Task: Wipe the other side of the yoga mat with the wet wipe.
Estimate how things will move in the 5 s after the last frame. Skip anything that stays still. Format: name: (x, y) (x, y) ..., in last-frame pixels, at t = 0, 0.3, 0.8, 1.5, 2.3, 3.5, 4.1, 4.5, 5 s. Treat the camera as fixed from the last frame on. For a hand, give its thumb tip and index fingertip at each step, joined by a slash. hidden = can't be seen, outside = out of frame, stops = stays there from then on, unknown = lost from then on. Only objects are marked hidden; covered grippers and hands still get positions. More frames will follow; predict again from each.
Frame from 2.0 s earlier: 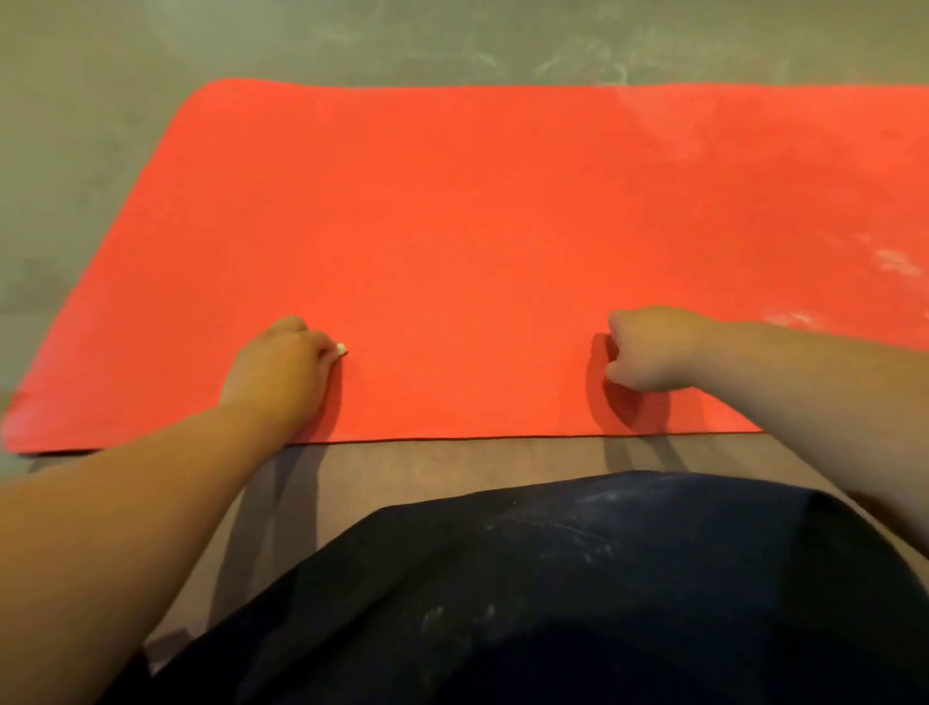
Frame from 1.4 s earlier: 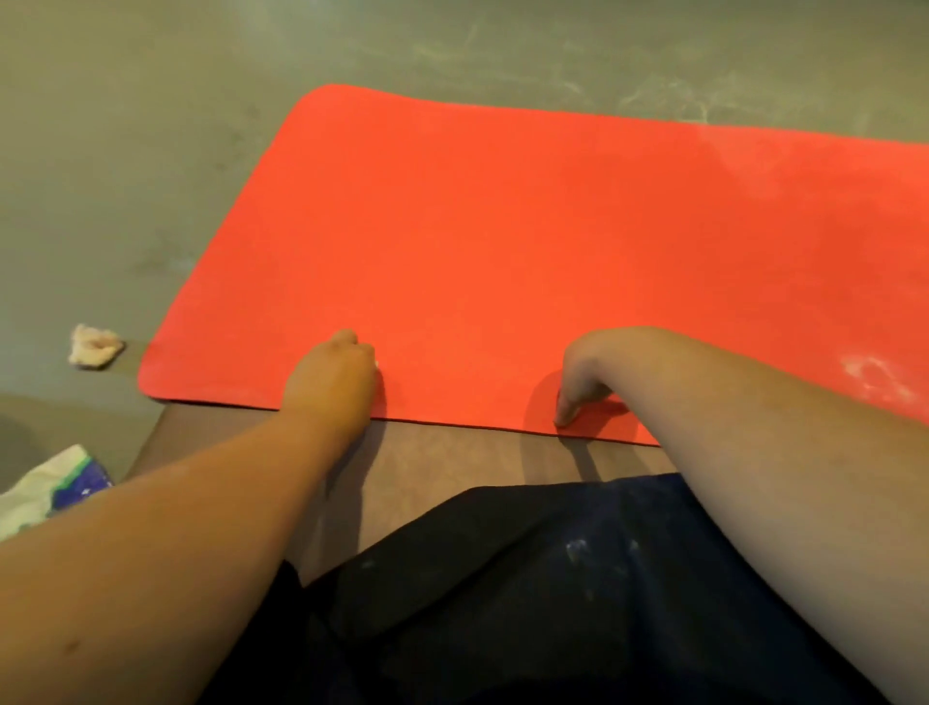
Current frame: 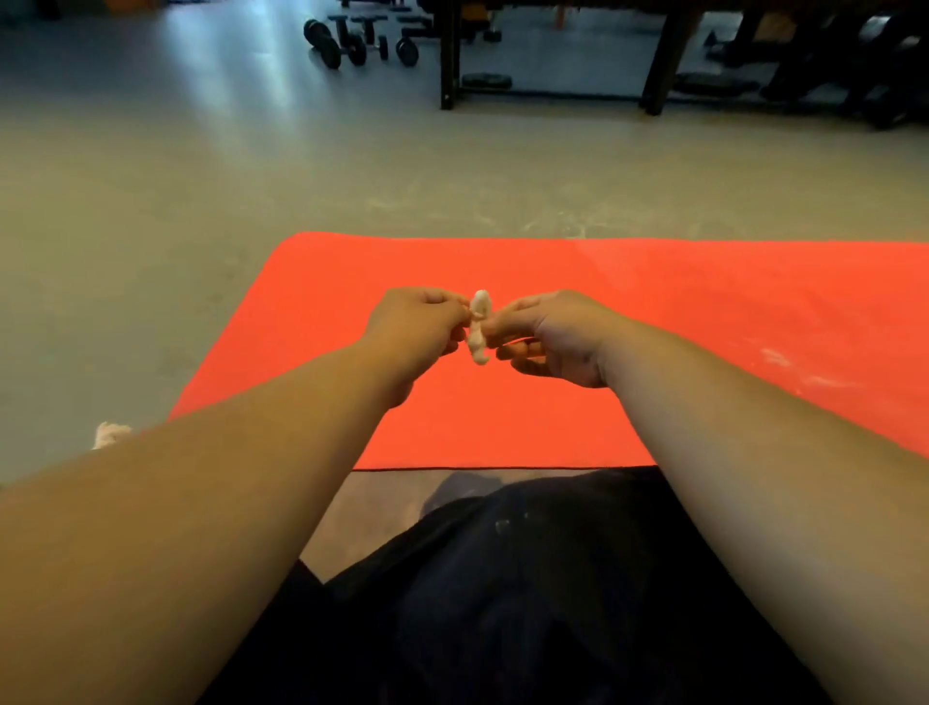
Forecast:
white crumpled wet wipe: (479, 326) (523, 309) (652, 264) (698, 270) (759, 442) (766, 345) (629, 440) (620, 434) (655, 450)
red yoga mat: (690, 317) (690, 317) (690, 317) (690, 317) (655, 338) (664, 279) (580, 329) stops
left hand: (463, 315)/(476, 319) (526, 277)/(515, 293) (658, 256)/(666, 265) (695, 275)/(698, 258) (635, 447)/(657, 426) (630, 293)/(672, 305) (515, 436)/(530, 402) (518, 446)/(555, 385) (512, 428)/(563, 382)
right hand: (479, 338)/(484, 334) (524, 311)/(532, 314) (660, 277)/(670, 269) (693, 261)/(695, 263) (770, 442)/(760, 440) (766, 346)/(763, 343) (634, 444)/(633, 441) (621, 433)/(624, 439) (662, 449)/(661, 458)

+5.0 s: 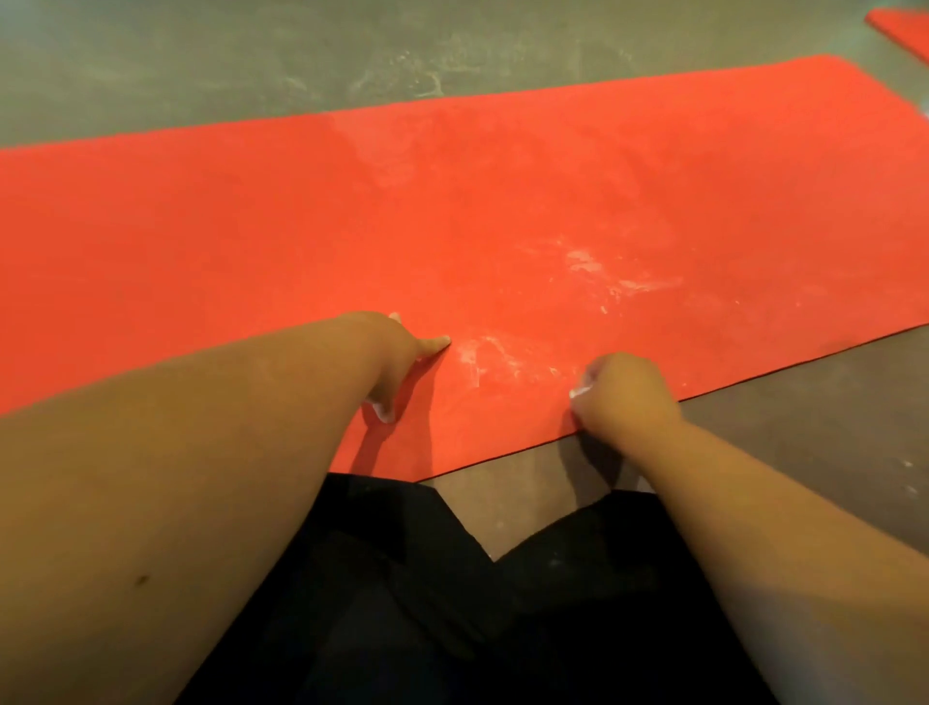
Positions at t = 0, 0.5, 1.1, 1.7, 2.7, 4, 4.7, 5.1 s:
white crumpled wet wipe: (579, 391) (544, 386) (511, 373) (513, 376) (515, 345) (505, 399) (511, 335) (473, 358)
left hand: (394, 416)/(451, 327) (383, 403)/(422, 297) (392, 401)/(426, 296) (390, 397)/(426, 292) (393, 398)/(431, 291) (393, 396)/(429, 291) (503, 336)/(497, 342) (474, 360)/(477, 360)
right hand: (588, 390)/(587, 398) (552, 385)/(553, 390) (517, 370)/(505, 372) (518, 367)/(503, 369) (524, 340)/(514, 351) (515, 392)/(502, 402) (522, 340)/(512, 345) (550, 352)/(548, 364)

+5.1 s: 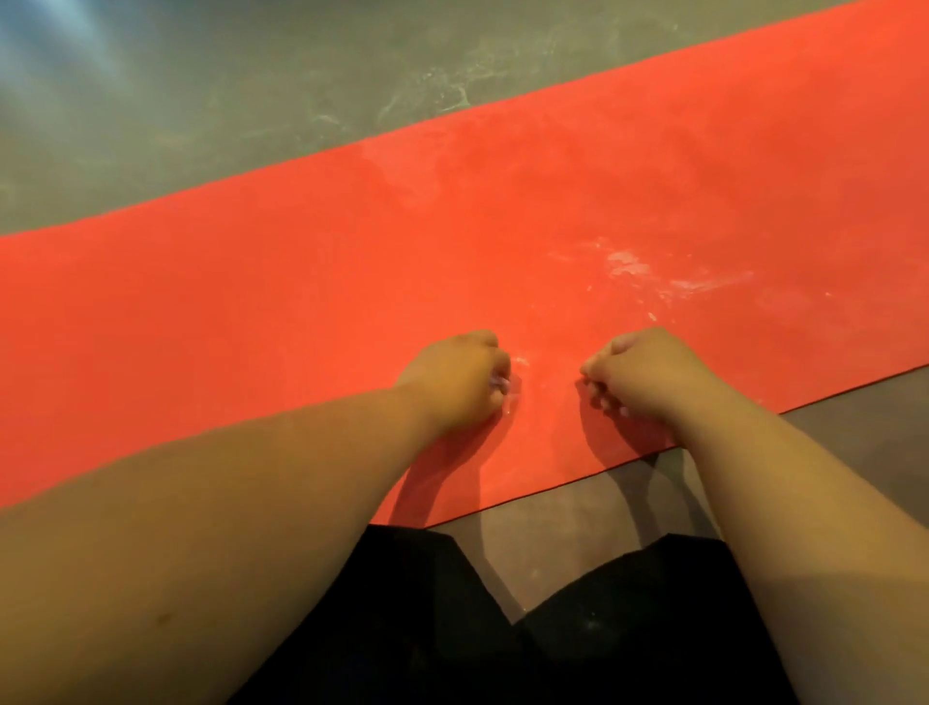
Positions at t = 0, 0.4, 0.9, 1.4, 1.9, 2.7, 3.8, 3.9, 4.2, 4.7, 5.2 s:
white crumpled wet wipe: (501, 382) (495, 359) (512, 381) (517, 394) (513, 386) (559, 377) (524, 373) (517, 349) (522, 375) (516, 364) (500, 371)
left hand: (501, 385)/(506, 384) (495, 348)/(490, 349) (512, 367)/(505, 364) (514, 383)/(509, 377) (507, 378)/(500, 375) (457, 378)/(452, 342) (455, 443)/(437, 314) stops
right hand: (586, 372)/(583, 387) (572, 394)/(571, 410) (569, 392)/(573, 410) (562, 388)/(568, 403) (560, 386)/(566, 404) (565, 372)/(556, 380) (537, 366)/(526, 374) (526, 343)/(513, 347) (531, 367)/(524, 373) (519, 353)/(518, 359) (504, 358)/(501, 363)

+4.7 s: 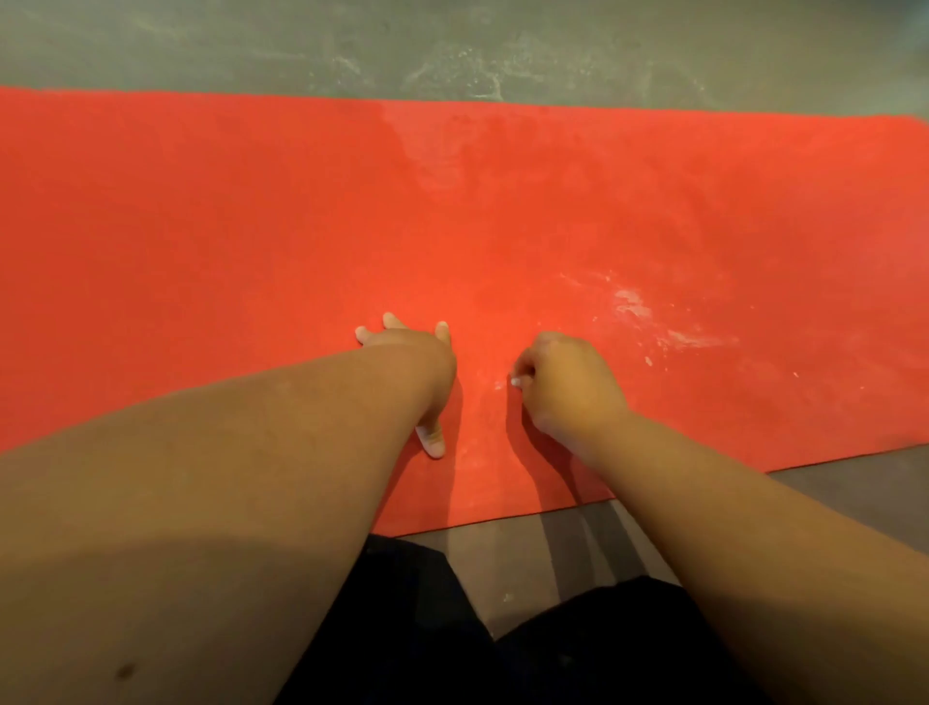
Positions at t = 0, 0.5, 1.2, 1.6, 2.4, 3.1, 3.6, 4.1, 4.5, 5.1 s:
white crumpled wet wipe: (515, 381) (499, 384) (512, 365) (492, 352) (499, 421) (499, 440) (474, 352) (474, 373) (472, 413) (451, 335)
left hand: (441, 448)/(443, 307) (441, 454)/(442, 307) (441, 445)/(444, 306) (441, 445)/(444, 307) (442, 444)/(446, 304) (383, 429)/(439, 311) (386, 423)/(448, 307) (388, 419)/(451, 304) stops
right hand: (522, 371)/(517, 376) (507, 373)/(500, 376) (515, 362)/(521, 368) (491, 342)/(494, 347) (503, 406)/(500, 416) (497, 429)/(497, 437) (476, 343)/(475, 349) (473, 362)/(476, 363) (476, 415)/(472, 420) (447, 329)/(452, 325)

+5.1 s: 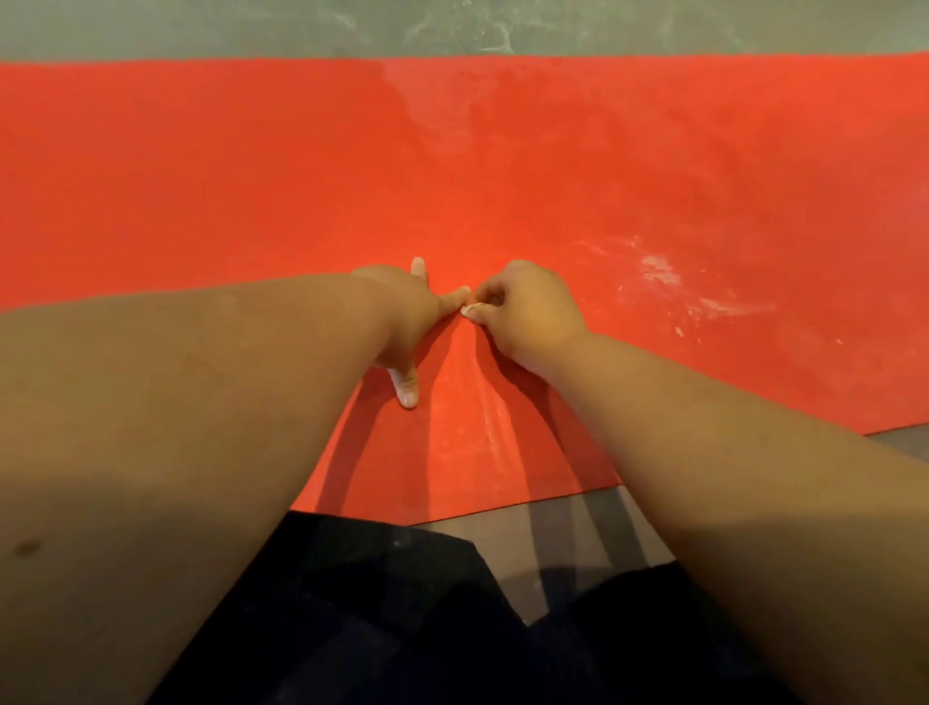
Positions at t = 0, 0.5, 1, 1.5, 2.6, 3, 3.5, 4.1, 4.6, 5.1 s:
white crumpled wet wipe: (467, 311) (492, 463) (444, 287) (439, 418) (393, 449) (372, 411) (511, 351) (646, 327) (636, 292) (640, 303)
left hand: (408, 399)/(468, 279) (357, 420)/(431, 289) (353, 416)/(434, 294) (355, 419)/(436, 292) (335, 404)/(411, 288) (335, 406)/(411, 286) (483, 375)/(492, 326) (668, 359)/(642, 341) (621, 299)/(620, 287) (622, 304)/(623, 303)
right hand: (463, 304)/(469, 300) (493, 460)/(479, 461) (443, 278)/(441, 276) (447, 419)/(437, 421) (408, 451)/(389, 454) (378, 417)/(371, 425) (506, 336)/(517, 337) (660, 325)/(669, 323) (631, 322)/(628, 321) (644, 300)/(638, 321)

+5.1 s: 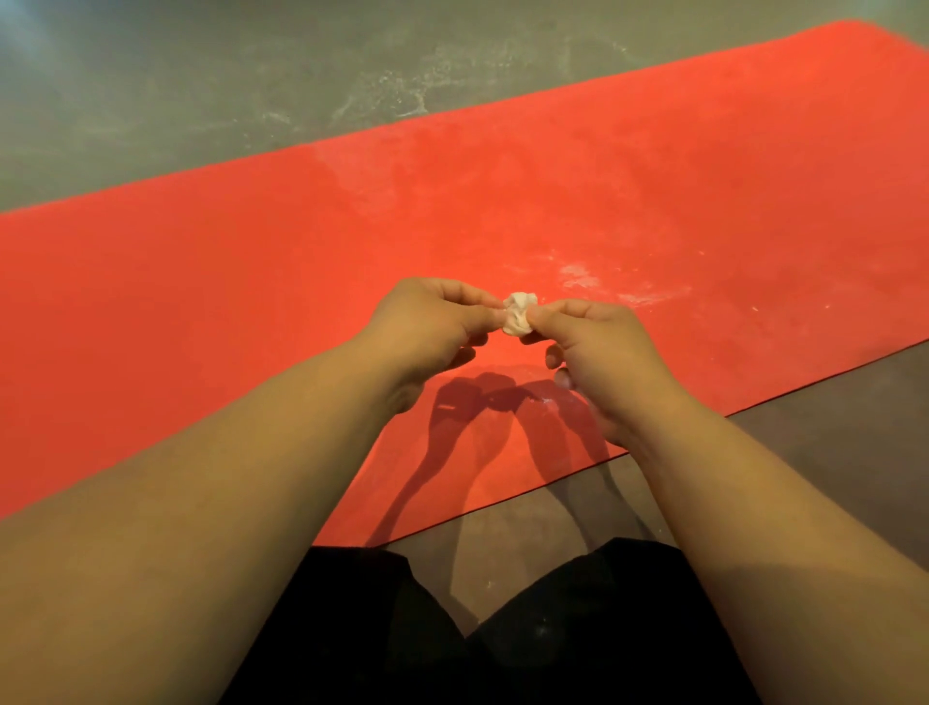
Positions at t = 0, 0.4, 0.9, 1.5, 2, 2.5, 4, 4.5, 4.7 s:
white crumpled wet wipe: (520, 314) (521, 321) (513, 319) (576, 431) (606, 405) (649, 381) (574, 384) (567, 373) (478, 426)
left hand: (507, 317)/(504, 316) (511, 311)/(511, 300) (498, 300)/(491, 301) (423, 491)/(415, 368) (387, 504)/(426, 370) (381, 502)/(433, 364) (431, 500)/(441, 344) stops
right hand: (524, 310)/(519, 329) (535, 321)/(537, 327) (542, 346)/(534, 329) (588, 431)/(583, 428) (609, 404)/(611, 403) (668, 387)/(656, 385) (585, 380)/(571, 367) (583, 373)/(578, 376) (486, 418)/(484, 421)

